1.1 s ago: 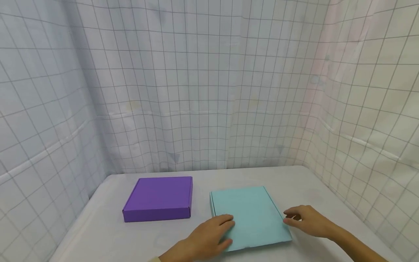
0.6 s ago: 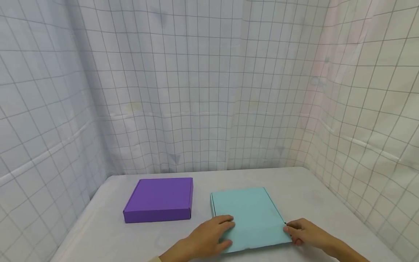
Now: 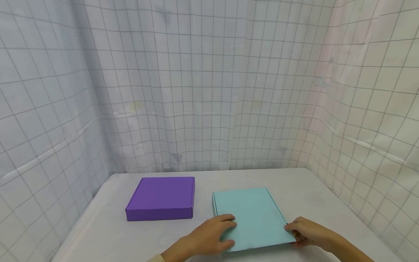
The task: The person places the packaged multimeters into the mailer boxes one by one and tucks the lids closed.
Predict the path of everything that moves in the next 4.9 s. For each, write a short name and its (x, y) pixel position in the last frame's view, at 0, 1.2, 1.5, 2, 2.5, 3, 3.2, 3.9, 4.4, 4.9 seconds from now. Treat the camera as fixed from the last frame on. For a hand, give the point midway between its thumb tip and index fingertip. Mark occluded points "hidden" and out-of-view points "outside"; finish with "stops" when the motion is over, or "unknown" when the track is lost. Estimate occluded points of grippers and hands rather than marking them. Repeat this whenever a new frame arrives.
light blue mailer box: (251, 218) (250, 218) (250, 218) (250, 218) (250, 218) (249, 218) (249, 217) (248, 214) (250, 214) (251, 210)
left hand: (229, 232) (212, 232) (214, 232) (214, 232) (214, 233) (214, 234) (214, 233) (213, 233) (213, 230) (215, 224)
right hand: (281, 232) (278, 225) (279, 226) (280, 226) (278, 227) (276, 228) (276, 228) (274, 230) (276, 225) (277, 220)

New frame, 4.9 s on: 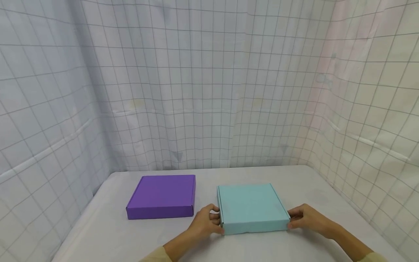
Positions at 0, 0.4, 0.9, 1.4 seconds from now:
left hand: (216, 222) (218, 218) (219, 213) unknown

